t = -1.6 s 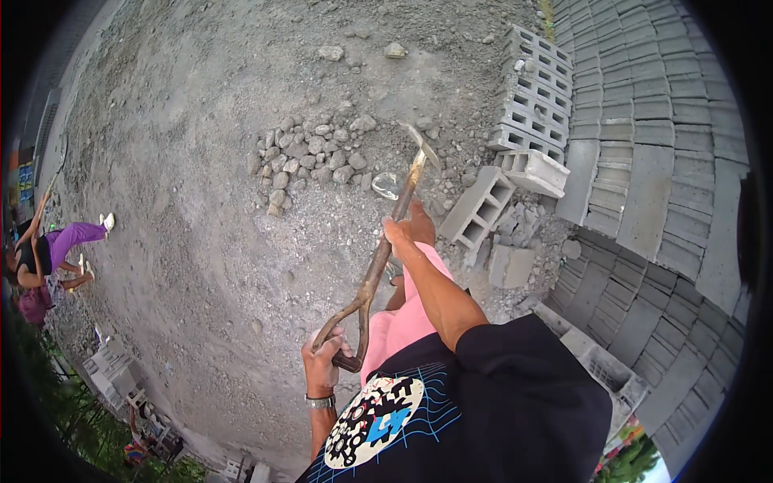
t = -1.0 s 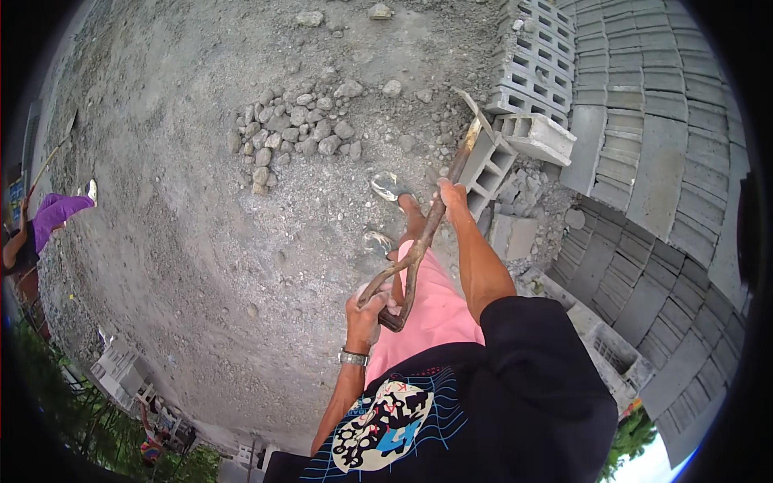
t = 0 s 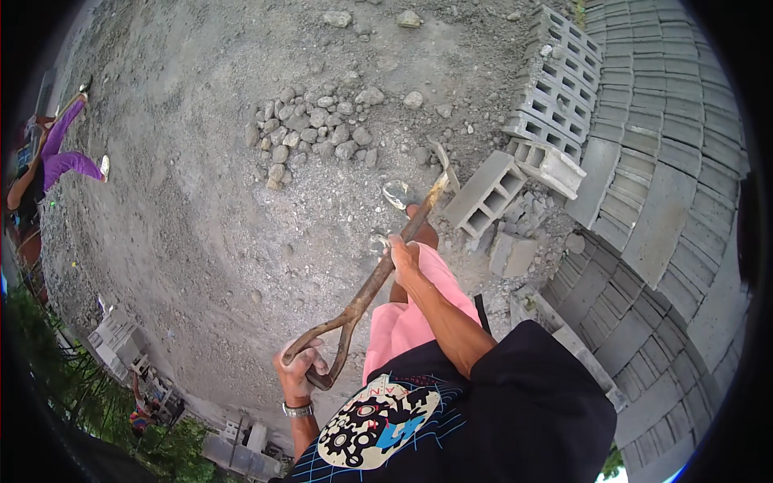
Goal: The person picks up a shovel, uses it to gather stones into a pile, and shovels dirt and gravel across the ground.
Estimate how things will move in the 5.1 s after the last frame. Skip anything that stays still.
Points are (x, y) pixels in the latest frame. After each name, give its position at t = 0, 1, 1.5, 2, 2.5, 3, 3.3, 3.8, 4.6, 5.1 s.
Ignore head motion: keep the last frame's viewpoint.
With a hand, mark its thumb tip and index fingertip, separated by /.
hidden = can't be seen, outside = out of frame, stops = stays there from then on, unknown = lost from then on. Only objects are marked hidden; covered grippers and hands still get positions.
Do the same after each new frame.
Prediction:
shovel with D-shaped handle: (389, 261) (407, 266) (369, 325) (396, 290) (374, 361) (410, 303) (387, 355) (390, 370) (390, 366) (414, 324)
left hand: (309, 350)/(316, 342) (346, 365)/(354, 358) (320, 399)/(322, 392) (356, 363)/(361, 357) (347, 443)/(350, 436) (388, 382)/(391, 375) (375, 430)/(377, 426) (382, 447)/(385, 440) (373, 435)/(377, 430) (360, 401)/(365, 394)
right hand: (393, 233)/(396, 242) (406, 243)/(417, 245) (371, 291)/(371, 293) (399, 251)/(403, 253) (366, 342)/(370, 338) (402, 270)/(410, 265) (379, 331)/(385, 327) (382, 350)/(389, 345) (386, 347)/(392, 341) (413, 276)/(417, 276)

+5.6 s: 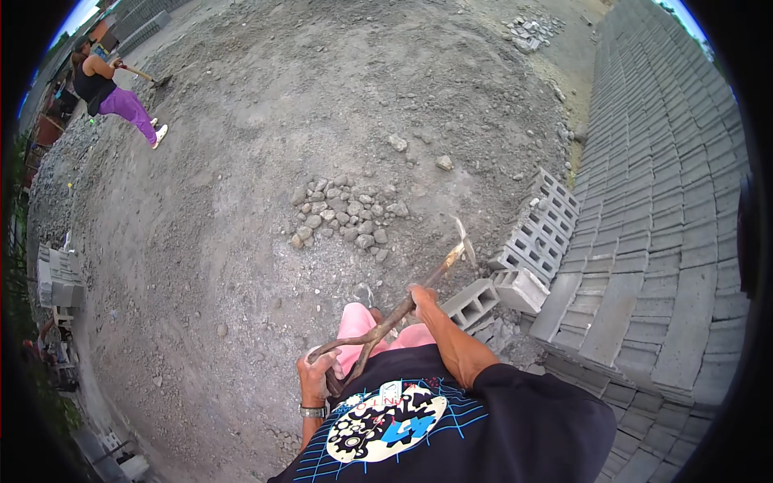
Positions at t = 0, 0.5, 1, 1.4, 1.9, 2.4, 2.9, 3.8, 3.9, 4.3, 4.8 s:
shovel with D-shaped handle: (405, 307) (427, 207) (443, 140) (414, 115) (429, 114) (411, 93) (398, 120) (401, 125) (395, 143) (398, 128) (402, 139)
left hand: (331, 354)/(337, 353) (346, 215)/(351, 220) (422, 119)/(420, 125) (410, 71)/(403, 79) (395, 105)/(399, 109) (382, 93)/(387, 97) (376, 131)/(382, 132) (386, 143)/(391, 144) (381, 171)/(386, 171) (384, 163)/(391, 162) (388, 157)/(392, 160)
right hand: (408, 287)/(412, 291) (435, 200)/(434, 207) (443, 150)/(439, 156) (398, 138)/(398, 146) (426, 121)/(432, 131) (404, 96)/(411, 106) (389, 128)/(405, 125) (393, 132)/(408, 122) (387, 153)/(403, 144) (391, 131)/(404, 124) (392, 146)/(401, 150)

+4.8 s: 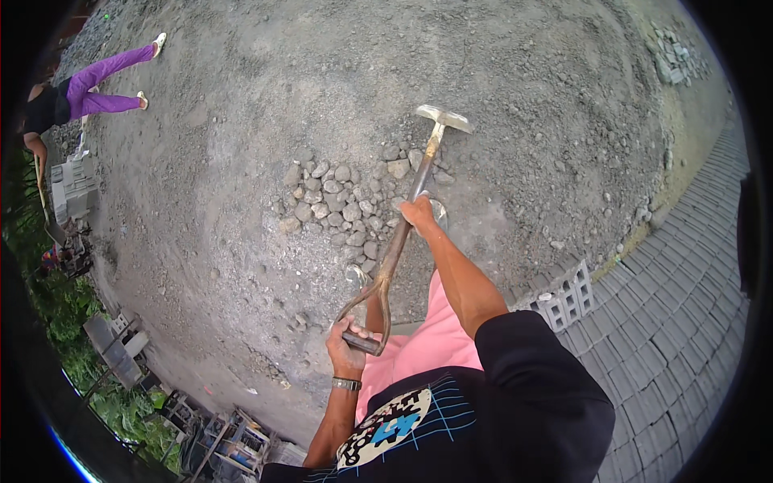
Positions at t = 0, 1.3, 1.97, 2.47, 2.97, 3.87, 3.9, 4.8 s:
shovel with D-shaped handle: (403, 227) (307, 361) (310, 354) (345, 328) (505, 217) (400, 249) (389, 253) (486, 260)
pile of grey stones: (331, 199) (331, 199) (331, 199) (331, 199) (331, 199) (328, 216) (324, 218) (320, 194)
left hand: (343, 320)/(350, 319) (278, 423)/(287, 418) (318, 368)/(344, 357) (399, 283)/(416, 289) (491, 182)/(496, 185) (391, 237)/(395, 238) (384, 241)/(388, 241) (475, 227)/(479, 229)
right hand: (399, 203)/(414, 199) (312, 311)/(323, 311) (336, 385)/(337, 346) (390, 390)/(402, 356) (636, 297)/(646, 284) (503, 259)/(509, 260) (491, 260)/(497, 262) (608, 328)/(615, 329)

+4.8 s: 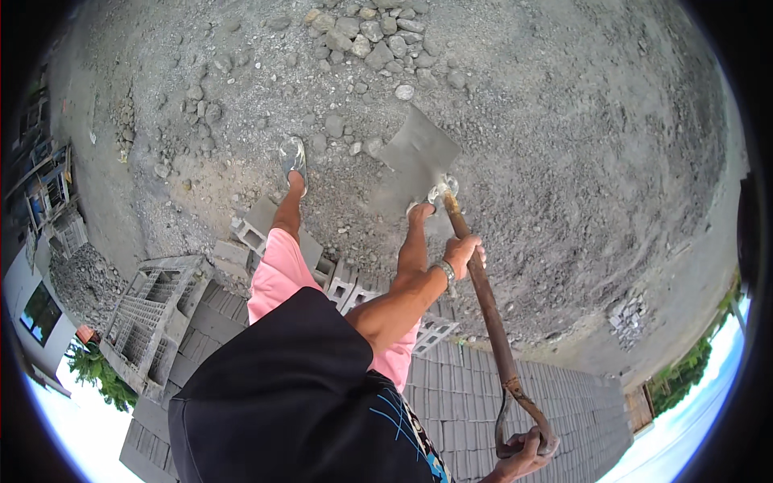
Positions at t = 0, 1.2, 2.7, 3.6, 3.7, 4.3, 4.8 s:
shovel with D-shaped handle: (479, 281) (522, 271) (332, 219) (468, 190) (545, 210) (538, 172) (468, 107)
pile of grey stones: (372, 36) (372, 36) (372, 36) (372, 36) (372, 36) (372, 36) (345, 21)
left hand: (480, 239)/(477, 242) (521, 244)/(521, 247) (342, 192)/(345, 197) (457, 156)/(455, 160) (531, 178)/(529, 182) (521, 151)/(519, 157) (455, 85)/(455, 91)
right hand: (539, 429)/(538, 433) (609, 394)/(598, 408) (415, 355)/(422, 359) (592, 354)/(592, 358) (627, 376)/(622, 383) (651, 283)/(648, 292) (629, 243)/(626, 254)

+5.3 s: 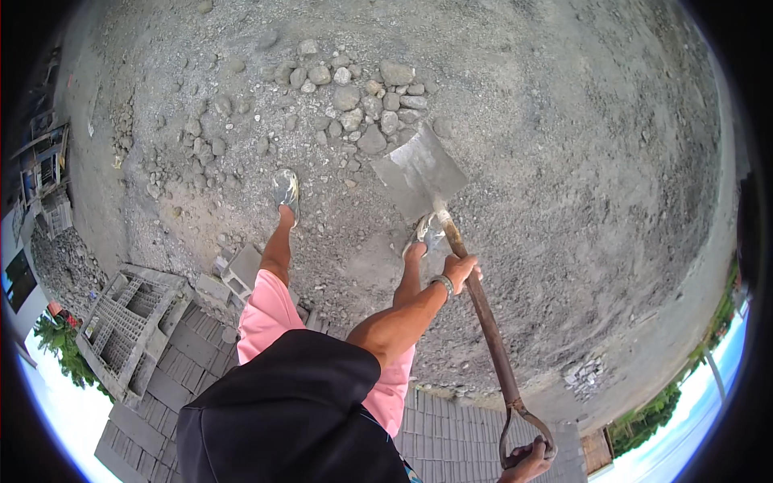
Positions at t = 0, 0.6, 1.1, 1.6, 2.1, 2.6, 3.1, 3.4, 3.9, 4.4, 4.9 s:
shovel with D-shaped handle: (476, 292) (483, 236) (281, 168) (218, 216) (515, 254) (468, 138) (205, 122) (157, 160) (452, 273) (416, 276) (398, 264)
pile of grey stones: (361, 98) (361, 98) (216, 116) (321, 70) (321, 70) (314, 55) (147, 91) (177, 143) stops
left hand: (476, 257)/(473, 262) (473, 205)/(472, 209) (274, 139)/(277, 144) (190, 168)/(193, 171) (510, 223)/(507, 226) (449, 114)/(449, 120) (197, 111)/(202, 116) (150, 138)/(155, 142) (444, 238)/(442, 241) (404, 238)/(404, 242) (391, 229)/(393, 235)
right hand: (543, 439)/(538, 444) (583, 357)/(582, 363) (387, 239)/(399, 240) (300, 309)/(310, 294) (585, 369)/(583, 372) (605, 233)/(606, 240) (224, 133)/(234, 120) (202, 255)/(192, 219) (532, 393)/(532, 394) (504, 374)/(503, 375) (506, 377)/(504, 380)

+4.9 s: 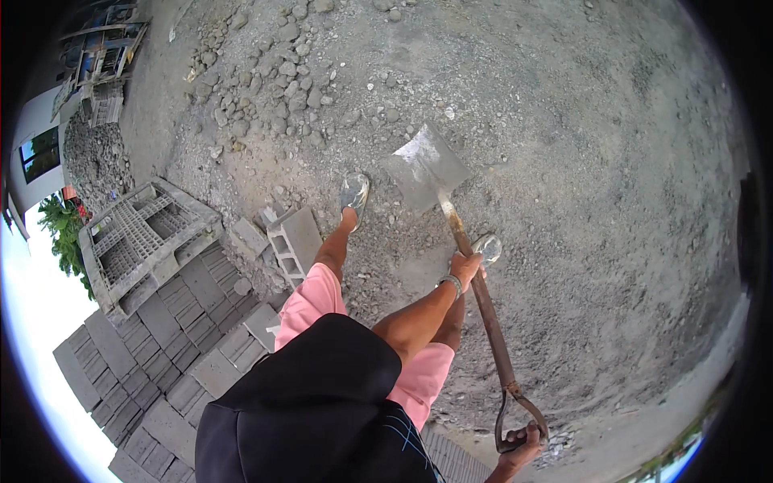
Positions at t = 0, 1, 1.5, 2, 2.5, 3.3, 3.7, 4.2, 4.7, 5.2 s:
shovel with D-shaped handle: (481, 290) (214, 150) (381, 176) (274, 161) (190, 150) (465, 102) (462, 51) (277, 31) (213, 48) (436, 136)
left hand: (482, 254)/(480, 260) (217, 116)/(223, 120) (380, 157)/(381, 160) (284, 150)/(288, 153) (196, 131)/(200, 133) (470, 79)/(469, 88) (452, 41)/(452, 51) (281, 29)/(283, 37) (217, 41)/(216, 45) (436, 115)/(436, 122)
right hand: (535, 424)/(532, 427) (213, 225)/(219, 217) (510, 291)/(507, 314) (298, 176)/(305, 180) (184, 201)/(180, 186) (557, 307)/(544, 324) (607, 141)/(607, 154) (297, 17)/(304, 18) (220, 86)/(228, 72) (593, 315)/(585, 320)

